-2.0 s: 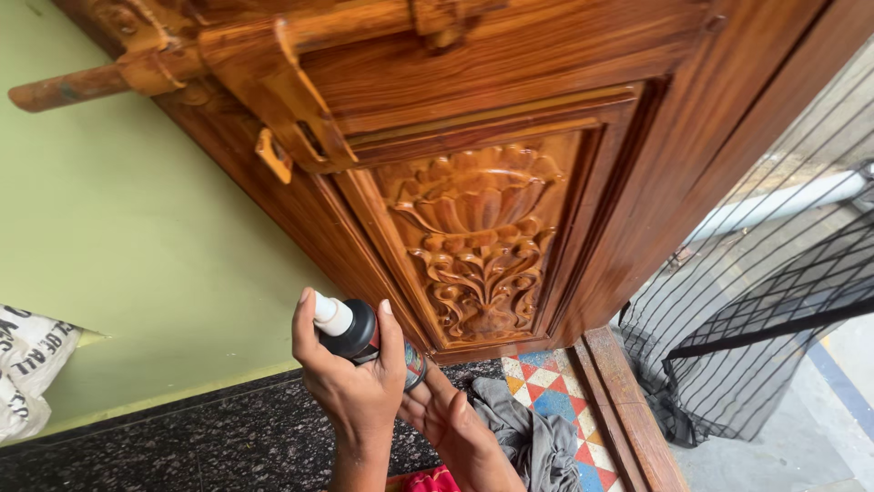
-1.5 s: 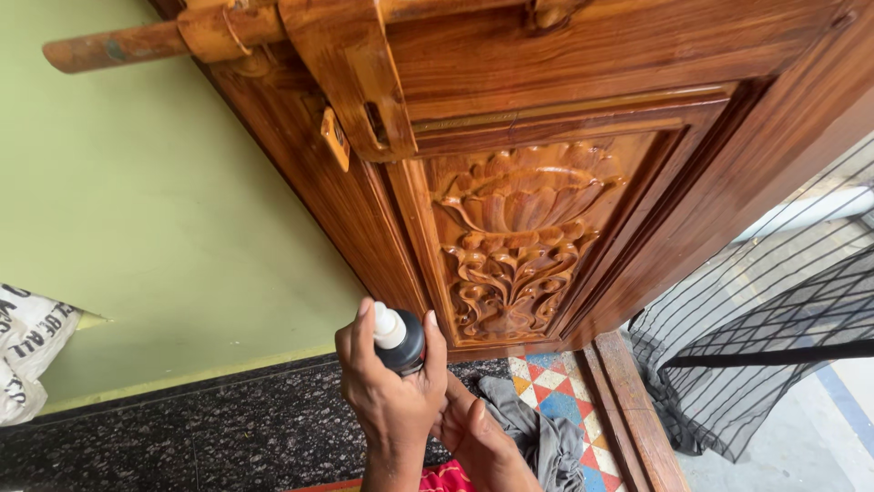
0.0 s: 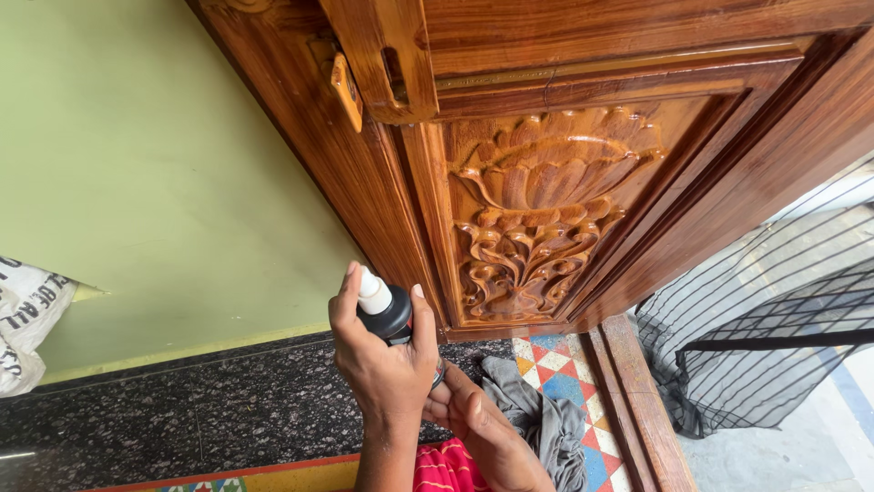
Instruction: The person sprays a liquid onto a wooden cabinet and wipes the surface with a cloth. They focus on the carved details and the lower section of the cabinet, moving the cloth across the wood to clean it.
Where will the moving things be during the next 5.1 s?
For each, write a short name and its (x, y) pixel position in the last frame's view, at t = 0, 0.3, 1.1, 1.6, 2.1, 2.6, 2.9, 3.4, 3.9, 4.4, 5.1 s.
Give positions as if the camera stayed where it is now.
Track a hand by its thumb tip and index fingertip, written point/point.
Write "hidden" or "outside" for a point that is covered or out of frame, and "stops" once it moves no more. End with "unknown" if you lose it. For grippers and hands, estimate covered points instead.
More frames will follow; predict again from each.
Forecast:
black spray bottle with white nozzle: (391, 320) (394, 325) (398, 318) (398, 320) (377, 322) (366, 325) (367, 323) (370, 323) (375, 321) (388, 324) (437, 324)
left hand: (417, 292)/(350, 270) (416, 294)/(357, 273) (417, 290)/(368, 259) (419, 291)/(370, 264) (391, 287)/(331, 270) (376, 285)/(313, 266) (374, 283)/(317, 263) (378, 284)/(331, 268) (384, 288)/(330, 268) (394, 290)/(343, 272) (456, 299)/(414, 276)
right hand: (478, 404)/(429, 360) (477, 398)/(431, 364) (465, 394)/(429, 372) (468, 395)/(436, 373) (465, 400)/(435, 370) (457, 413)/(425, 368) (452, 407)/(430, 376) (445, 398)/(433, 378) (448, 396)/(443, 375) (454, 386)/(452, 375) (481, 358)/(438, 383)

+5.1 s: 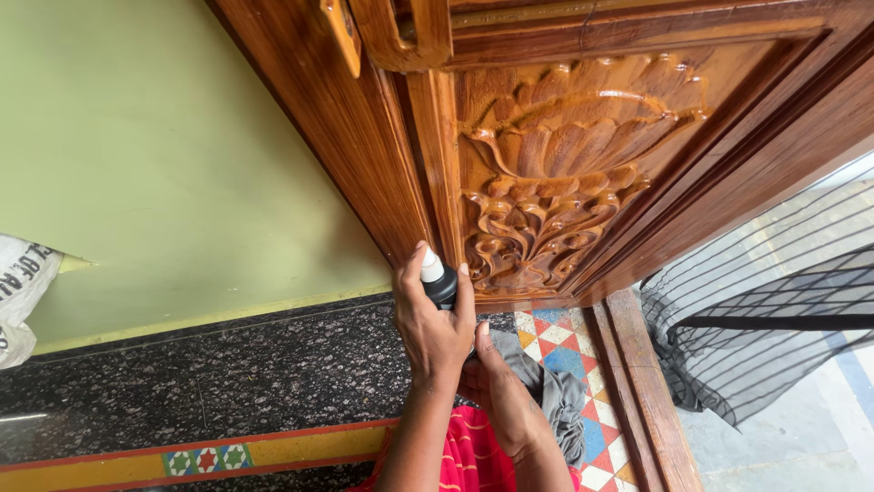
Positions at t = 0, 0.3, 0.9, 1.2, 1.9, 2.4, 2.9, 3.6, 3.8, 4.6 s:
black spray bottle with white nozzle: (442, 295) (461, 295) (471, 290) (468, 292) (473, 288) (501, 286) (518, 314) (584, 351) (591, 353) (616, 331)
left hand: (463, 269)/(419, 245) (481, 272)/(445, 243) (490, 270)/(456, 237) (486, 267)/(454, 241) (490, 268)/(458, 234) (533, 301)/(513, 248) (526, 328)/(485, 285) (593, 385)/(575, 335) (590, 390)/(575, 351) (563, 339)/(586, 332)
right hand: (487, 330)/(441, 355) (505, 327)/(449, 346) (508, 327)/(457, 337) (508, 328)/(457, 338) (508, 330)/(456, 352) (530, 314)/(487, 332) (511, 319)/(556, 266) (644, 339)/(662, 303) (654, 333)/(658, 296) (602, 299)/(661, 299)

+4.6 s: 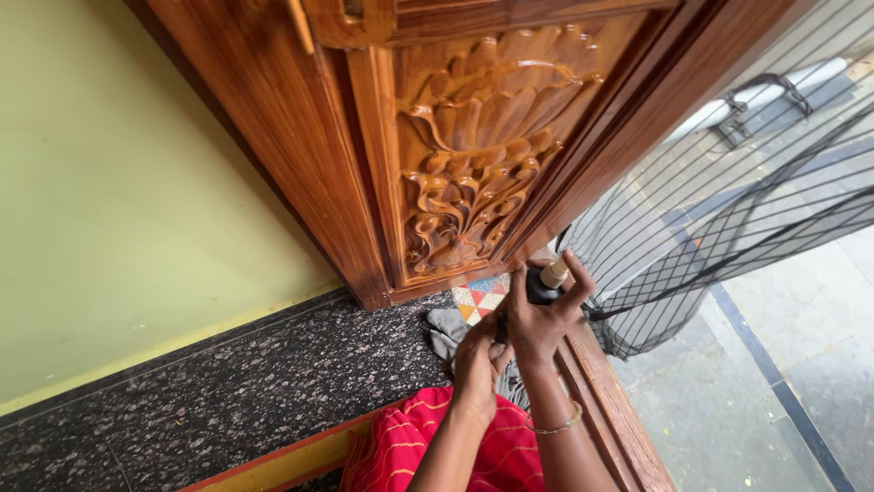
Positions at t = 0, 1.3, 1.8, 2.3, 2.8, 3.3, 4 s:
black spray bottle with white nozzle: (535, 292) (532, 290) (538, 288) (515, 289) (480, 300) (464, 306) (491, 301)
left hand: (492, 312)/(510, 301) (488, 316)/(507, 317) (494, 317)/(515, 321) (482, 319)/(497, 321) (461, 326)/(477, 330) (448, 329)/(466, 331) (459, 324)/(476, 346)
right hand: (519, 266)/(567, 256) (526, 260)/(569, 245) (532, 268)/(581, 242) (501, 275)/(534, 246) (463, 287)/(486, 263) (446, 295)/(464, 272) (479, 286)/(514, 259)

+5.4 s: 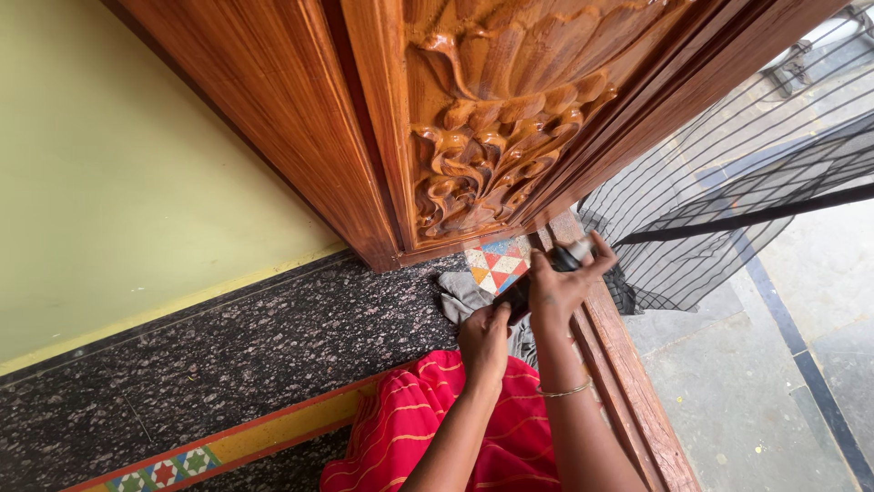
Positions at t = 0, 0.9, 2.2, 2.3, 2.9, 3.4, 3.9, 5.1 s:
black spray bottle with white nozzle: (538, 280) (500, 273) (434, 296) (430, 296) (453, 285) (472, 288) (495, 282) (522, 282)
left hand: (503, 302)/(512, 319) (467, 290)/(482, 288) (419, 297)/(444, 280) (419, 298)/(444, 280) (434, 300)/(463, 288) (439, 290)/(464, 297) (462, 286)/(481, 289) (485, 290)/(501, 287)
right hand: (533, 255)/(590, 237) (474, 256)/(522, 232) (401, 297)/(435, 260) (400, 300)/(430, 255) (428, 283)/(459, 249) (456, 270)/(499, 239) (488, 253)/(539, 234) (519, 257)/(578, 237)

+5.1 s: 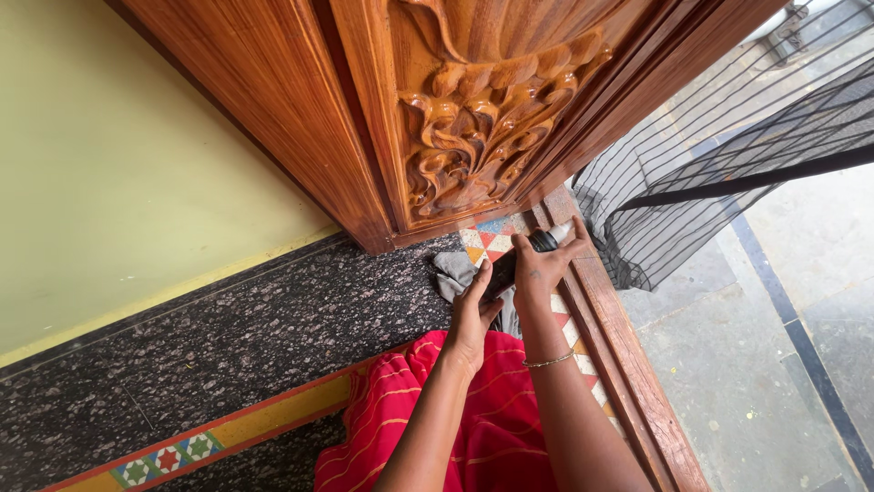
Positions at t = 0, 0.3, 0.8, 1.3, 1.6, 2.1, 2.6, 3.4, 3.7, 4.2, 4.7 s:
black spray bottle with white nozzle: (520, 260) (520, 262) (513, 264) (510, 264) (510, 266) (508, 272) (465, 270) (436, 279) (435, 276) (426, 278) (420, 282)
left hand: (484, 267)/(499, 265) (478, 266)/(495, 264) (483, 267)/(497, 269) (484, 267)/(493, 271) (490, 267)/(496, 274) (486, 272)/(497, 281) (440, 288)/(464, 288) (418, 298)/(443, 276) (416, 294)/(443, 275) (413, 297)/(437, 278) (414, 305)/(431, 282)
right hand: (517, 234)/(576, 213) (519, 236)/(575, 224) (510, 243)/(557, 227) (501, 246)/(547, 228) (501, 248)/(552, 231) (499, 259)/(548, 239) (448, 276)/(483, 242) (422, 286)/(437, 245) (422, 285)/(437, 239) (413, 290)/(424, 245) (406, 294)/(412, 249)

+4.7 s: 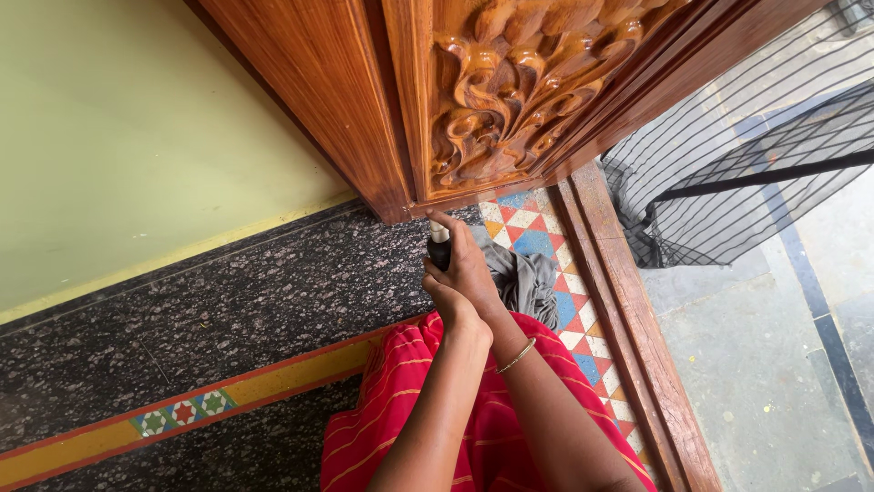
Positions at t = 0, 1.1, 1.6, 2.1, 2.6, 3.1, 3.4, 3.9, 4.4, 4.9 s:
black spray bottle with white nozzle: (440, 251) (441, 258) (447, 252) (452, 252) (463, 247) (489, 248) (496, 249) (499, 246) (583, 231) (594, 321)
left hand: (432, 275)/(451, 253) (433, 282)/(449, 258) (432, 269)/(457, 248) (434, 272)/(456, 256) (439, 268)/(458, 261) (444, 258)/(470, 265) (447, 259)/(481, 264) (453, 252)/(478, 260) (440, 229)/(472, 213) (452, 231)/(478, 223)
right hand: (426, 263)/(434, 216) (426, 271)/(437, 227) (436, 263)/(449, 219) (439, 261)/(457, 219) (447, 255)/(474, 213) (473, 243)/(517, 211) (480, 237)/(530, 212) (489, 231)/(541, 205) (553, 233)/(580, 219) (578, 326)/(592, 313)

